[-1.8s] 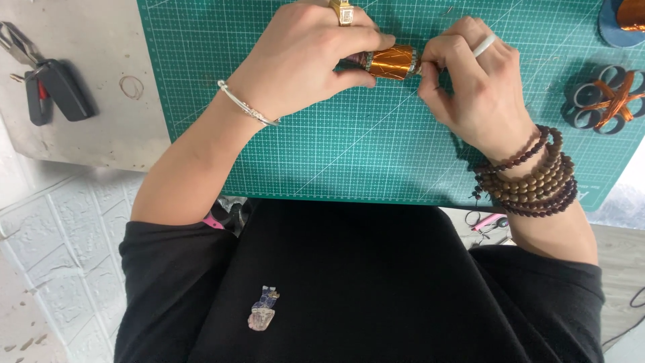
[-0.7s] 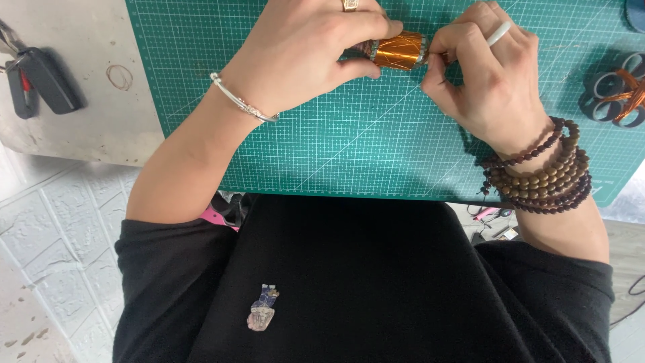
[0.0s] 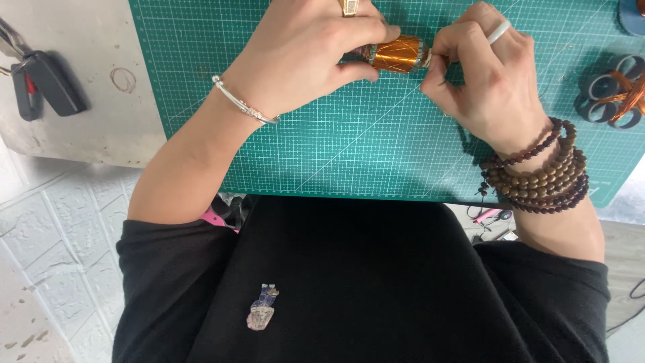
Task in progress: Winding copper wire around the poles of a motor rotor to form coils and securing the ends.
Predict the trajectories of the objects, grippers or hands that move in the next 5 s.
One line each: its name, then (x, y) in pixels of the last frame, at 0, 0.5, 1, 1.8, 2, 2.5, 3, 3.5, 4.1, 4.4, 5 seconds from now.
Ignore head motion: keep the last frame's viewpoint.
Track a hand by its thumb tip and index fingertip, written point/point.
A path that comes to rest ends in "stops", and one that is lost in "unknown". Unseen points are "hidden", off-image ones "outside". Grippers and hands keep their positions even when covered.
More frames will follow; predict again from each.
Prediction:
thin copper wire strand: hidden hidden hidden hidden hidden hidden hidden (428, 94) (440, 148) (436, 144) (436, 152)
left hand: (378, 74)/(385, 37) (378, 75)/(384, 37) (378, 75)/(385, 36) (377, 79)/(385, 39) (378, 78)/(387, 40) (378, 80)/(385, 46) (378, 81)/(394, 39) (378, 76)/(393, 34) (403, 63)/(403, 27) (400, 58)/(397, 32) (412, 58)/(413, 44)
right hand: (442, 49)/(444, 51) (450, 49)/(454, 52) (434, 52)/(444, 44) (436, 45)/(440, 53) (436, 42)/(440, 49) (424, 66)/(427, 71) unknown

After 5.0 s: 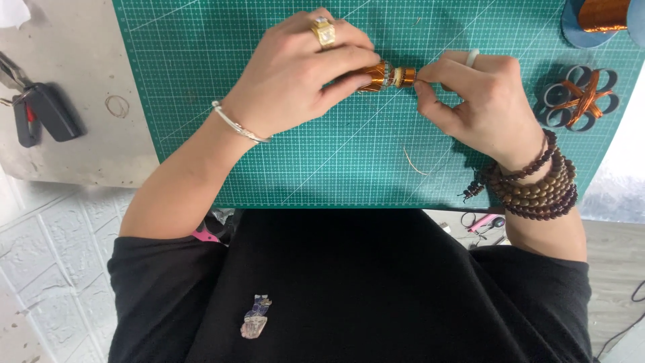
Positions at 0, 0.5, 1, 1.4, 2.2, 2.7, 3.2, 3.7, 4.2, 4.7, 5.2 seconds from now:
thin copper wire strand: (408, 159) (403, 147) (401, 142) (400, 141) (398, 143) (402, 140) (401, 144) (402, 149) (400, 147) (405, 149) (398, 145)
left hand: (376, 76)/(375, 63) (382, 74)/(375, 70) (382, 74)/(373, 72) (353, 111)/(367, 62) (352, 96)/(369, 61) stops
right hand: (419, 79)/(422, 85) (409, 77)/(416, 73) (395, 73)/(403, 76) (412, 67)/(418, 70) (400, 70)/(406, 73) (412, 71)/(416, 73) (403, 72)/(405, 75) (398, 68)/(400, 76) (395, 70)/(401, 76) (396, 73)/(397, 78) (396, 71)/(392, 78)

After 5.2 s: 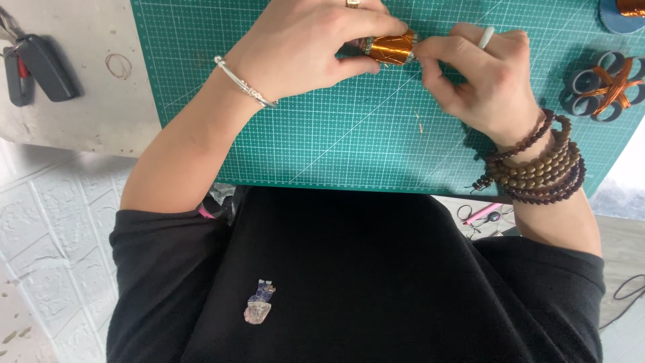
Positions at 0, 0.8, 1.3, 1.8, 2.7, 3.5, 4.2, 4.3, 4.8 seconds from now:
thin copper wire strand: (420, 125) (430, 143) (429, 137) (436, 146) (436, 147) (434, 147) (436, 148) (432, 148) (431, 149)
left hand: (379, 68)/(401, 29) (378, 66)/(398, 28) (379, 67)/(396, 30) (381, 67)/(399, 31) (377, 70)/(398, 28) (377, 65)/(398, 28) (377, 70)/(398, 31) (374, 68)/(400, 30) (385, 43)/(389, 32)
right hand: (426, 44)/(421, 51) (425, 41)/(428, 41) (431, 45)/(432, 53) (428, 50)/(426, 55) (463, 56)/(461, 62) (430, 51)/(428, 52) stops

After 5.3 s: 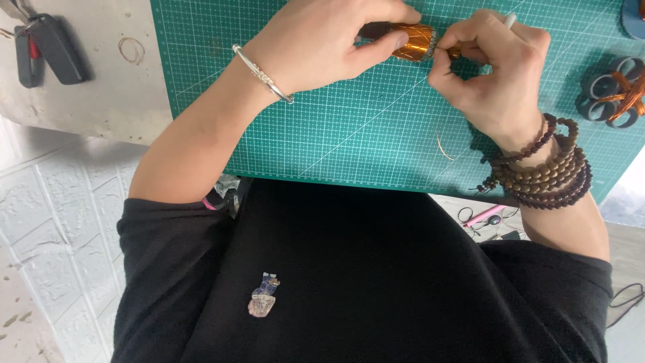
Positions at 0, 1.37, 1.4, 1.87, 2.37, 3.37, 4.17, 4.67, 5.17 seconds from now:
copper-wound motor rotor: (413, 41) (411, 42) (410, 42) (412, 45) (412, 43) (440, 3) outside outside outside
thin copper wire strand: (441, 148) (442, 148) (441, 148) (441, 149) (442, 147) hidden outside (520, 12) outside
left hand: (404, 38)/(410, 25) (395, 36)/(374, 26) (395, 34)/(374, 27) (401, 35)/(396, 19) (401, 37)/(408, 20) (417, 31)/outside (432, 1)/outside (439, 19)/outside (444, 26)/outside
right hand: (445, 45)/(443, 51) (444, 44)/(444, 51) (445, 44)/(444, 51) (443, 46)/(444, 50) (446, 44)/(448, 50) (594, 31)/(601, 33) (482, 53)/(483, 63) (493, 51)/(492, 61) (468, 47)/(477, 59)

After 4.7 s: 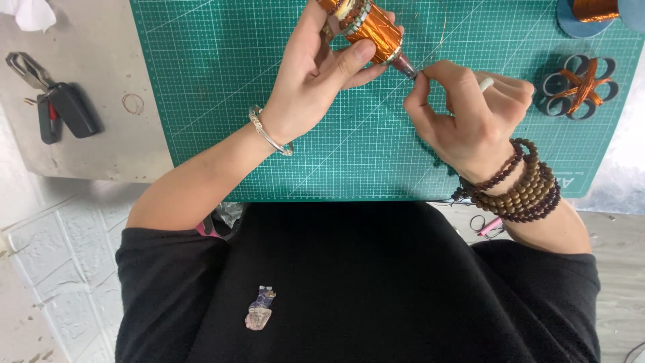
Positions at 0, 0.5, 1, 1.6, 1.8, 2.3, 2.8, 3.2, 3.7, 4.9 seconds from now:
copper-wound motor rotor: (371, 30) (375, 35) (375, 36) (376, 37) (376, 37) (377, 37) stops
thin copper wire strand: (442, 35) (444, 13) (448, 13) (450, 11) (418, 13) (420, 11) (448, 14) (423, 10) (439, 1) (425, 5)
left hand: (368, 51)/(364, 1) (371, 56)/(371, 13) (374, 58)/(374, 16) (375, 58)/(376, 14) (376, 60)/(375, 7) (378, 59)/(375, 8) (377, 62)/(377, 14) (380, 63)/(378, 11) stops
right hand: (428, 69)/(430, 77) (408, 68)/(417, 77) (411, 69)/(421, 74) (409, 67)/(416, 75) (409, 66)/(417, 73) (408, 65)/(417, 74) (411, 63)/(418, 71) (413, 64)/(419, 73) (417, 63)/(419, 73) (420, 67)/(421, 74)

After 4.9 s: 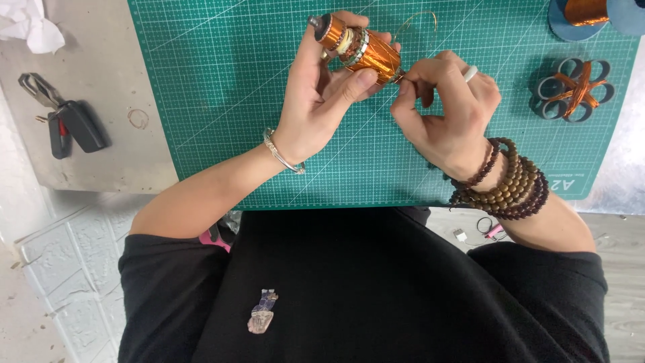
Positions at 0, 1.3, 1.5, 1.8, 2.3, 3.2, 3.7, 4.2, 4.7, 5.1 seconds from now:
thin copper wire strand: (413, 17) (429, 13) (429, 13) (428, 13) (423, 13) (416, 11) stops

